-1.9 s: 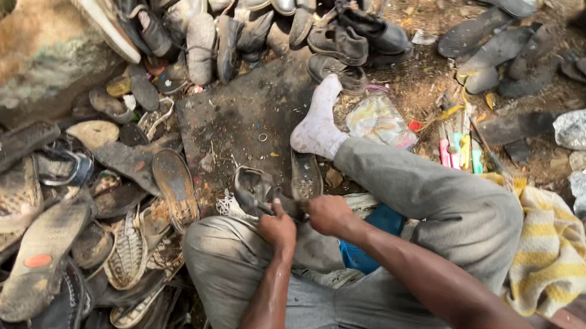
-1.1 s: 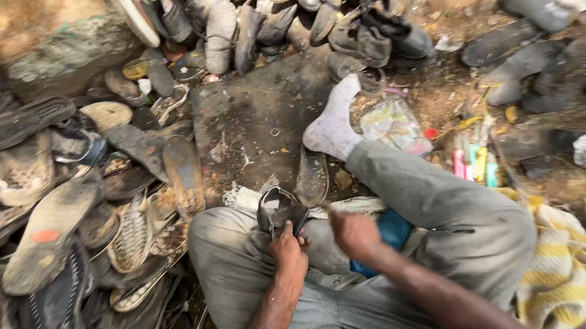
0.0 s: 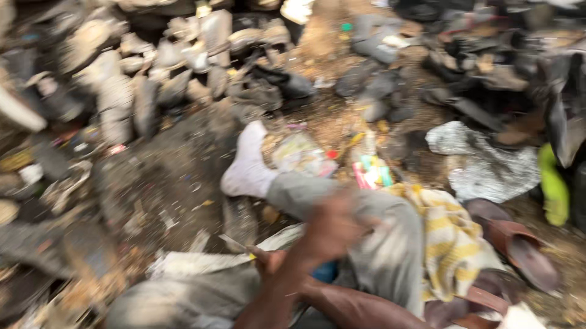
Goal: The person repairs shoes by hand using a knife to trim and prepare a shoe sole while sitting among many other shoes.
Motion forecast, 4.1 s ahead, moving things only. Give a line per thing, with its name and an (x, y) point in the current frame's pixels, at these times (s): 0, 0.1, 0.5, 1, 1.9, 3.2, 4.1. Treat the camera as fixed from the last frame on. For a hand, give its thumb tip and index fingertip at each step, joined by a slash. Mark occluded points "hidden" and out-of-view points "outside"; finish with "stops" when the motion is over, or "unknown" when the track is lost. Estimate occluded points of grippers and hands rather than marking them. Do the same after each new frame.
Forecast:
yellow-handled knife: (242, 248) (249, 240) (280, 207) (274, 142) (243, 206) (238, 216) (253, 239)
small dusty black shoe: (252, 117) (252, 117) (252, 117) (252, 117) (217, 183) (214, 194) (235, 201)
left hand: (327, 209)/(331, 197) (274, 206)/(259, 194) (227, 234)/(233, 239) (176, 215)/(180, 214) (206, 200)/(200, 197) (212, 210)/(208, 213) (245, 213)/(245, 213)
right hand: (262, 258)/(260, 254) (267, 250)/(268, 245) (271, 220)/(275, 220) (273, 150)/(279, 146) (241, 215)/(243, 208) (249, 230)/(241, 217) (253, 243)/(255, 245)

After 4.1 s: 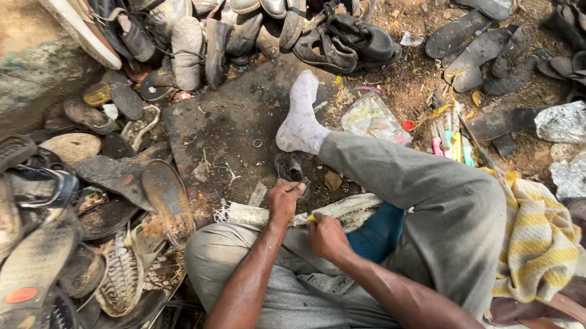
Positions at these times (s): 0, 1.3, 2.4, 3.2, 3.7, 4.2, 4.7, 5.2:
yellow-handled knife: (309, 214) (308, 198) hidden (318, 181) (305, 183) (325, 200) (315, 223) (306, 230)
small dusty black shoe: (291, 174) (294, 175) (326, 179) (277, 181) (285, 173) (295, 166) (304, 179) (309, 180)
left hand: (302, 186)/(302, 187) (276, 190)/(283, 183) (316, 183)/(329, 179) (307, 165)/(300, 170) (300, 163)/(297, 170) (303, 148)/(303, 155) (314, 169)/(309, 171) (291, 157)/(294, 160)
right hand: (310, 218)/(311, 220) (310, 211)/(313, 207) (435, 162)/(439, 164) (321, 187)/(321, 184) (303, 189)/(302, 187) (324, 205)/(326, 203) (319, 228)/(319, 227) (304, 236)/(305, 243)

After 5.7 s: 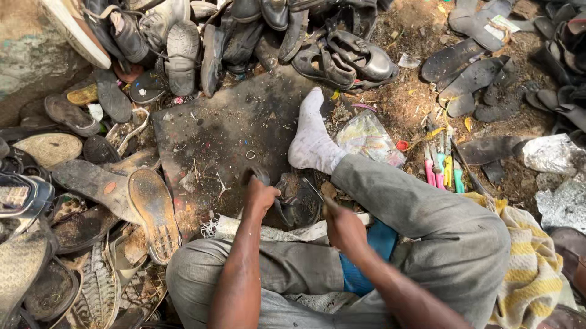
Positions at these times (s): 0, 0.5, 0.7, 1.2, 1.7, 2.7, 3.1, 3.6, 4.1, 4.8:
yellow-handled knife: (317, 194) (308, 196) (295, 188) (299, 231) (319, 201) (361, 139) (338, 52) (277, 174) (326, 197) (318, 193)
small dusty black shoe: (288, 198) (284, 196) (281, 195) (252, 230) (325, 176) hidden hidden hidden hidden hidden
small black shoe sole: hidden hidden hidden (289, 198) (289, 198) (61, 227) hidden hidden hidden hidden
black strap shoe: (324, 67) (324, 67) (324, 67) (324, 67) (324, 67) (324, 67) (303, 48) (248, 155) (271, 199) (272, 191)
left hand: (277, 192)/(262, 183) (280, 193)/(268, 193) (278, 195)/(266, 195) (252, 235)/(245, 244) (297, 178)/(306, 183) (177, 185)/(181, 177) (256, 147)/(246, 142) (271, 173)/(258, 158) (283, 192)/(271, 186) (279, 191)/(274, 181)
right hand: (328, 215)/(327, 200) (313, 207)/(306, 194) (305, 198)/(303, 197) (308, 242)/(304, 237) (315, 216)/(313, 200) (348, 157)/(352, 159) (341, 65)/(347, 58) (276, 194)/(286, 195) (335, 211)/(330, 213) (324, 204)/(325, 199)

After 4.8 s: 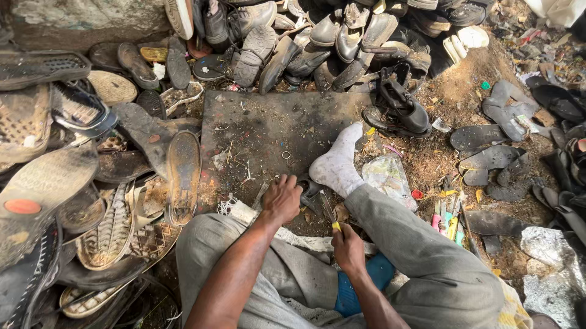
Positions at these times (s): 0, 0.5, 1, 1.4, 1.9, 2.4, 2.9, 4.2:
yellow-handled knife: (331, 215) (311, 204) (310, 207) (301, 213) (300, 210) (290, 248) (302, 243) (320, 248)
black strap shoe: (307, 192) (309, 190) (303, 190) (304, 194) (302, 194) (305, 199) (311, 209) (337, 219)
left hand: (296, 201)/(294, 190) (302, 195)/(287, 194) (295, 204)/(292, 202) (293, 203)/(288, 202) (297, 206)/(293, 205) (312, 211)/(311, 210) (304, 237)/(305, 228) (333, 224)/(338, 217)
right hand: (334, 226)/(335, 223) (313, 212)/(315, 206) (315, 220)/(315, 218) (307, 223)/(305, 221) (296, 218)/(296, 222) (290, 255)/(289, 255) (301, 246)/(294, 245) (318, 255)/(313, 259)

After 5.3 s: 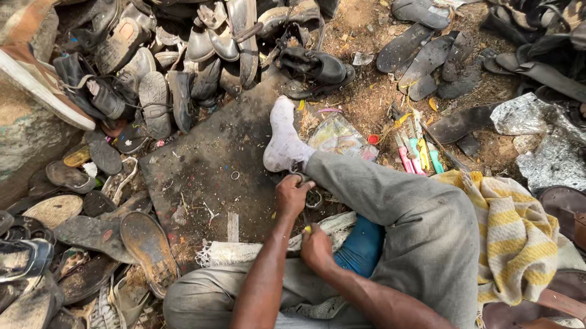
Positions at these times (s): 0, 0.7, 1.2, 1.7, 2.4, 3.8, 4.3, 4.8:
yellow-handled knife: (307, 224) (293, 197) (295, 210) (292, 221) (306, 214) (285, 201) (288, 209) (291, 217)
black strap shoe: (303, 189) (278, 212) (281, 220) (277, 213) (271, 192) (253, 205) (248, 212) (437, 83)
left hand: (311, 183)/(302, 183) (280, 191)/(279, 195) (279, 189)/(275, 187) (270, 188)/(271, 183) (292, 210)/(281, 207) (274, 215)/(272, 218) (259, 221)/(262, 227) (385, 177)/(347, 146)
right hand: (306, 228)/(310, 225) (291, 203)/(291, 201) (294, 208)/(298, 208) (298, 230)/(296, 220) (310, 220)/(313, 221) (295, 213)/(287, 202) (304, 235)/(310, 237) (310, 232)/(309, 226)

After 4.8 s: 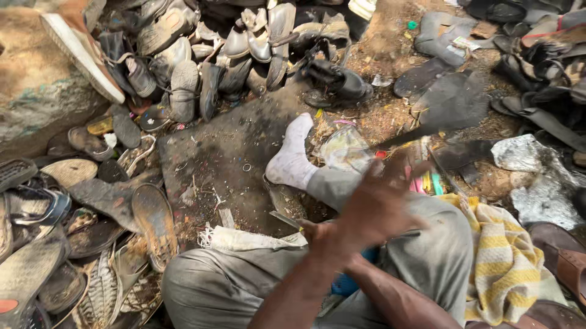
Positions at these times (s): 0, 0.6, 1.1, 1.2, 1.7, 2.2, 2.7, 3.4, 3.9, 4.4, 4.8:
yellow-handled knife: (287, 220) (327, 185) (370, 65) (373, 56) (345, 88) (271, 155) (304, 186) (288, 201) (294, 197) (286, 207) (279, 222)
thin brownish shoe sole: (286, 201) (208, 197) hidden hidden hidden hidden hidden hidden hidden hidden hidden
black leather shoe: (338, 80) (338, 80) (332, 72) (331, 70) (292, 98) (250, 196) (277, 191) (281, 190) (281, 195) (279, 191) (273, 187)
left hand: (385, 189)/(355, 157) (220, 209)/(223, 221) (250, 168)/(244, 163) (251, 163)/(245, 161) (240, 158)/(238, 157) (239, 189)/(237, 202) (283, 208)/(270, 201) (278, 195)/(273, 194) (278, 190)/(273, 188) (277, 188)/(268, 187) (271, 185)/(258, 183)
right hand: (304, 237)/(303, 232) (329, 199)/(330, 190) (357, 90)/(366, 91) (362, 76)/(365, 72) (327, 113)/(334, 108) (268, 175)/(276, 171) (308, 193)/(315, 188) (293, 224)/(296, 218) (293, 202)/(289, 206) (285, 208)/(288, 209) (282, 231)/(284, 227)

